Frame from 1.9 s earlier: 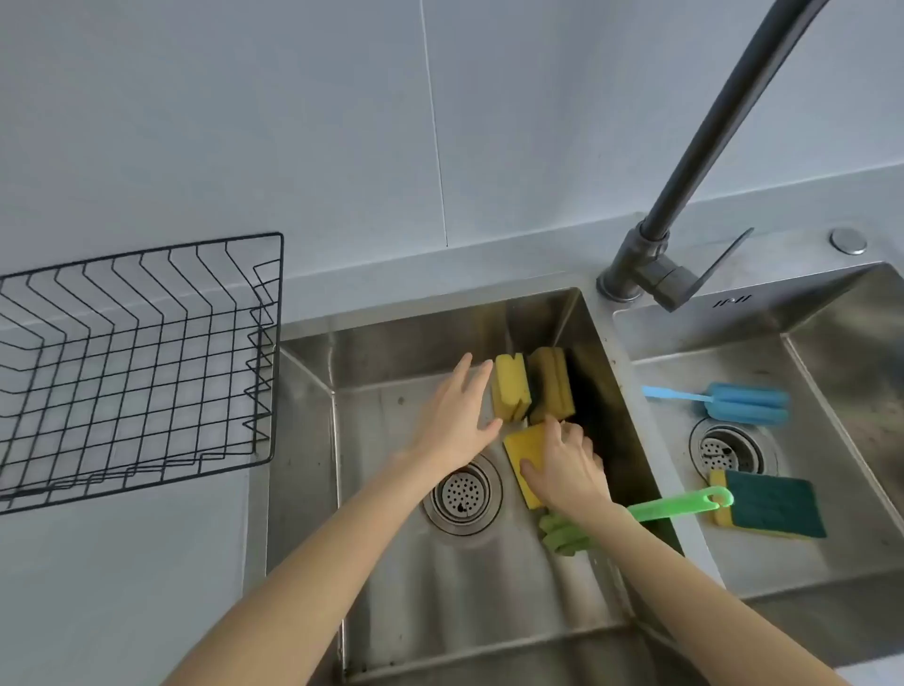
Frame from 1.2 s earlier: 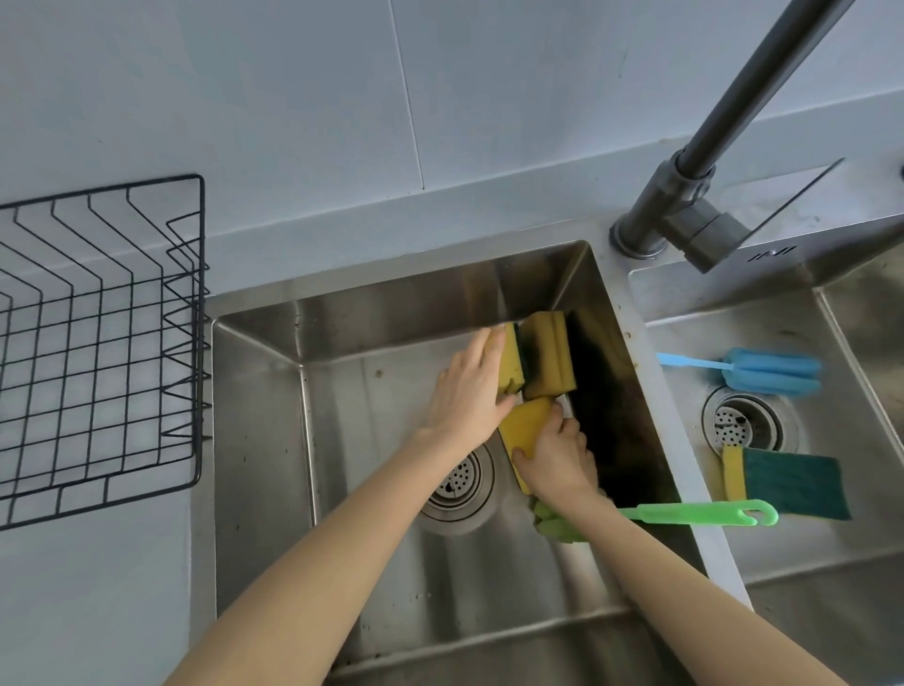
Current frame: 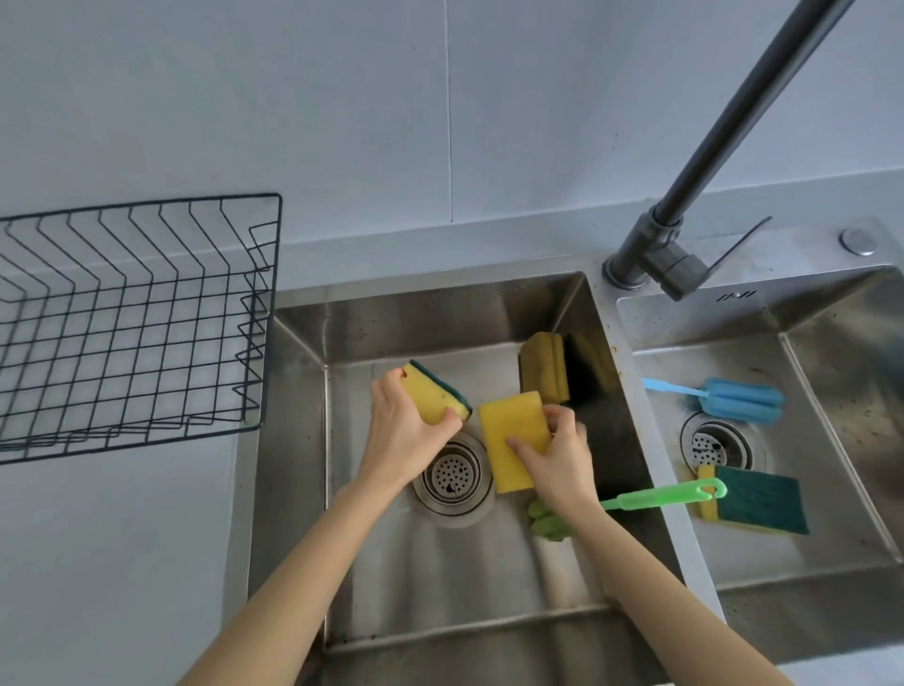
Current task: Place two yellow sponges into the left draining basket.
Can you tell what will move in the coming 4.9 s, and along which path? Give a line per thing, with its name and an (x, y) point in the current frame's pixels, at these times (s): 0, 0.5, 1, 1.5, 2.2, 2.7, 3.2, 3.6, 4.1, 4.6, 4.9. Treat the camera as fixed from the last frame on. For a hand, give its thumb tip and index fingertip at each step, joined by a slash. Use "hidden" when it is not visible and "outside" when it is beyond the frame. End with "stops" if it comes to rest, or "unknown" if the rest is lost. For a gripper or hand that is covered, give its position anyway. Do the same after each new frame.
yellow sponge: (435, 395) (421, 429) (405, 456) (335, 480) outside outside outside outside outside outside (89, 302)
yellow sponge: (516, 441) (501, 432) (496, 439) (448, 447) (214, 428) (175, 315) (184, 294) (190, 299) (203, 292) (215, 289) (216, 289)
left hand: (451, 409)/(401, 367) (458, 441)/(379, 385) (418, 478)/(363, 404) (339, 477)/(288, 416) outside outside outside outside outside outside (69, 281)/(70, 290)
right hand: (506, 433)/(542, 403) (490, 424)/(532, 385) (489, 430)/(524, 391) (449, 435)/(461, 394) (205, 417)/(249, 384) (144, 296)/(215, 279) (164, 283)/(221, 257) (192, 286)/(212, 253) (226, 328)/(171, 282) (227, 325)/(183, 253) (218, 316)/(192, 255)

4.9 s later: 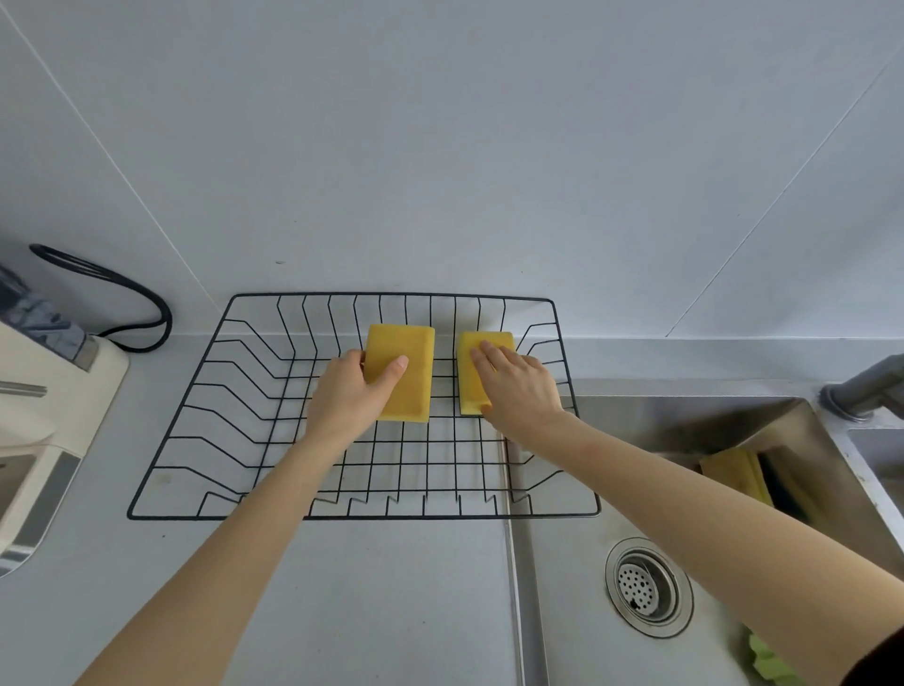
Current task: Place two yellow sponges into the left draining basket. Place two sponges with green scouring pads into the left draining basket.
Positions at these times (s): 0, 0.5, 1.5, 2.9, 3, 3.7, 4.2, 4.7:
yellow sponge: (400, 372) (426, 372) (432, 362) (424, 370) stops
left hand: (402, 353)/(372, 359) (430, 349)/(403, 371) (460, 395)/(444, 345) (894, 506)/(839, 413) outside/(887, 429) outside (883, 549)/(825, 485) (810, 533)/(770, 477)
right hand: (485, 397)/(472, 341) (483, 397)/(470, 341) (482, 402)/(471, 334) outside outside outside outside outside

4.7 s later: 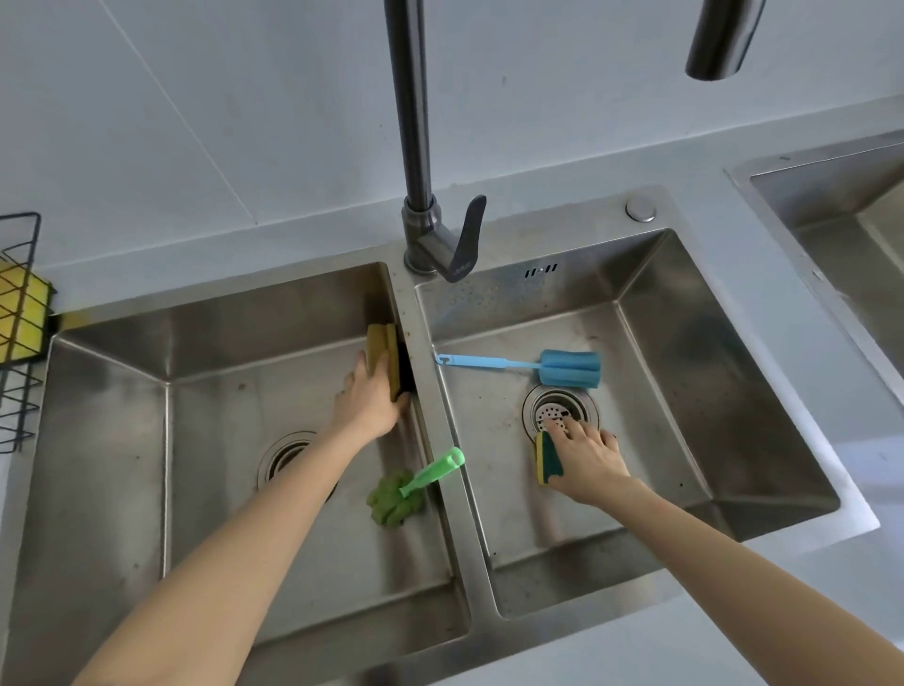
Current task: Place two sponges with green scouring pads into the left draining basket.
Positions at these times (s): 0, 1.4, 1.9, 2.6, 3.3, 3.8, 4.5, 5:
stained sponge with green scouring pad: (383, 358) (359, 372) (347, 370) (322, 387) (182, 450) outside outside outside
sponge with green scouring pad: (554, 457) (556, 475) (552, 399) (438, 338) (281, 411) (122, 414) outside outside
left hand: (405, 394)/(385, 348) (374, 404)/(355, 368) (352, 401)/(337, 356) (293, 412)/(288, 375) (159, 475)/(139, 450) outside outside outside
right hand: (547, 474)/(545, 413) (550, 468)/(561, 427) (558, 421)/(574, 378) (427, 396)/(428, 327) (226, 463)/(245, 441) (20, 508)/(28, 451) outside outside

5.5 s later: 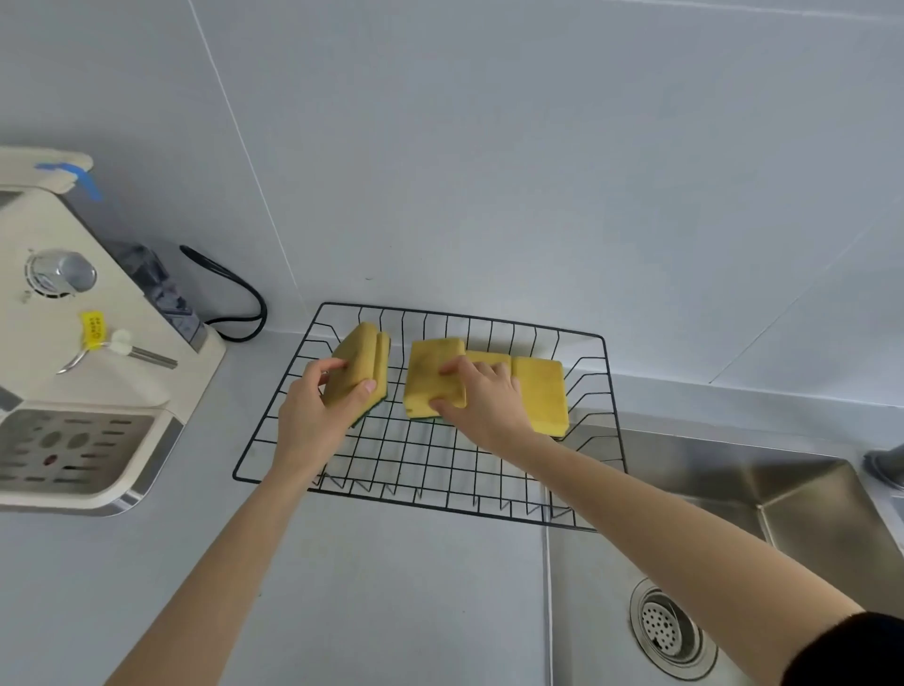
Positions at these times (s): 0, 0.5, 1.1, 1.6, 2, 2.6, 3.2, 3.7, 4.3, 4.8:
stained sponge with green scouring pad: (359, 372) (357, 372) (364, 373) (373, 372) (384, 378) (395, 378) (388, 379) stops
left hand: (371, 379)/(343, 357) (368, 379)/(343, 359) (370, 378)/(348, 361) (389, 392)/(364, 362) (397, 401)/(380, 369) (400, 408)/(393, 372) (410, 403)/(394, 354) (476, 425)/(448, 358) (613, 500)/(583, 406) (787, 600)/(751, 488)
right hand: (431, 397)/(443, 367) (413, 403)/(430, 376) (423, 416)/(415, 361) (434, 414)/(427, 362) (434, 414)/(426, 363) (435, 414)/(425, 364) (447, 416)/(439, 361) (515, 442)/(519, 374) (660, 523)/(671, 441) (857, 608)/(864, 516)

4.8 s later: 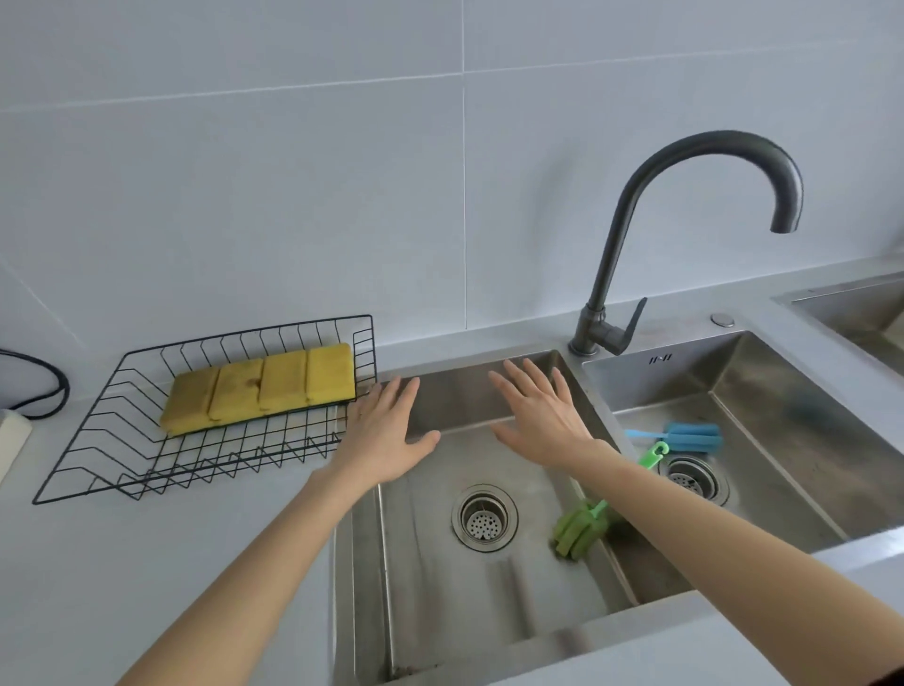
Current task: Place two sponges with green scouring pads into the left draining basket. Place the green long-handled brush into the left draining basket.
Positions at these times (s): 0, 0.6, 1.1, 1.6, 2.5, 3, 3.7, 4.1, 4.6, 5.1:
green long-handled brush: (603, 505) (603, 505) (628, 488) (611, 472) (503, 464) (428, 396) (355, 354) (365, 370) stops
left hand: (439, 426)/(414, 368) (584, 456)/(555, 401) (636, 503)/(607, 461) (610, 498)/(594, 468) (488, 519)/(474, 481) (403, 451)/(390, 409) (319, 393)/(312, 358) (332, 402)/(323, 374) (338, 408)/(327, 378) (353, 380)/(341, 348)
right hand: (492, 419)/(489, 363) (620, 438)/(619, 391) (640, 453)/(637, 452) (631, 414)/(631, 433) (534, 372)/(524, 398) (482, 307)/(466, 328) (407, 300)/(394, 309) (411, 317)/(398, 326) (416, 336)/(414, 345) (428, 347)/(439, 333)

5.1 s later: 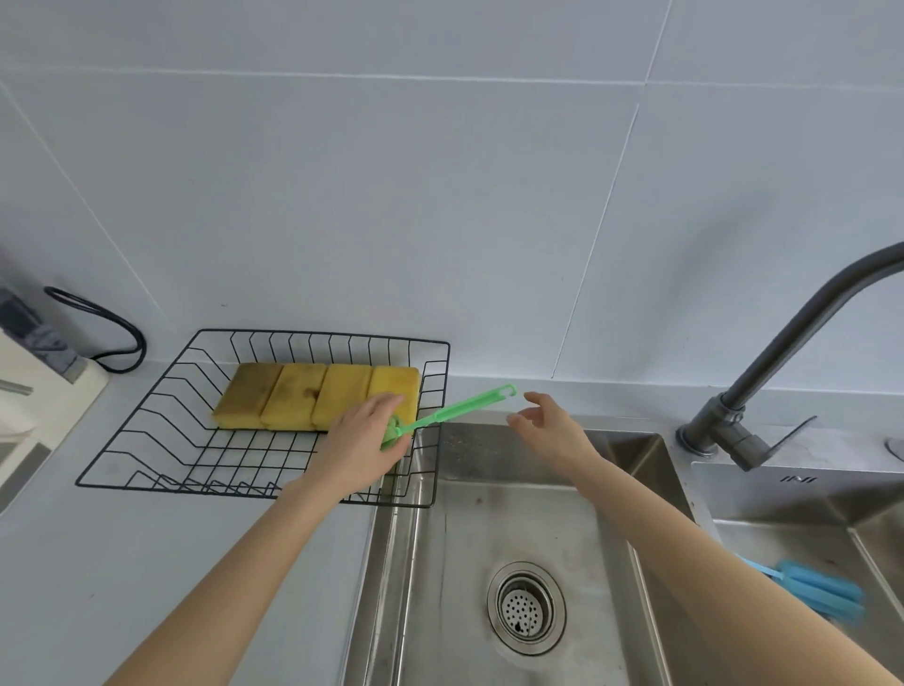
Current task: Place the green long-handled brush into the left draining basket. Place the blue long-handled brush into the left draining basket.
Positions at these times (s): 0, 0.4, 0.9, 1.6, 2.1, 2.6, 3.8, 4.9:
blue long-handled brush: (798, 583) (798, 583) (798, 583) (798, 583) (798, 583) (798, 583) (805, 574) (856, 581)
left hand: (413, 432)/(408, 388) (476, 439)/(470, 383) (633, 518)/(619, 440) (842, 593)/(815, 514) (843, 600)/(814, 533) (801, 584)/(777, 535) (772, 569)/(758, 554) (762, 540)/(764, 543)
right hand: (508, 411)/(524, 391) (572, 450)/(591, 396) (716, 527)/(732, 462) (895, 619)/(894, 553) (900, 623)/(891, 565) (844, 601)/(840, 556) (869, 596)/(840, 558) outside/(890, 553)

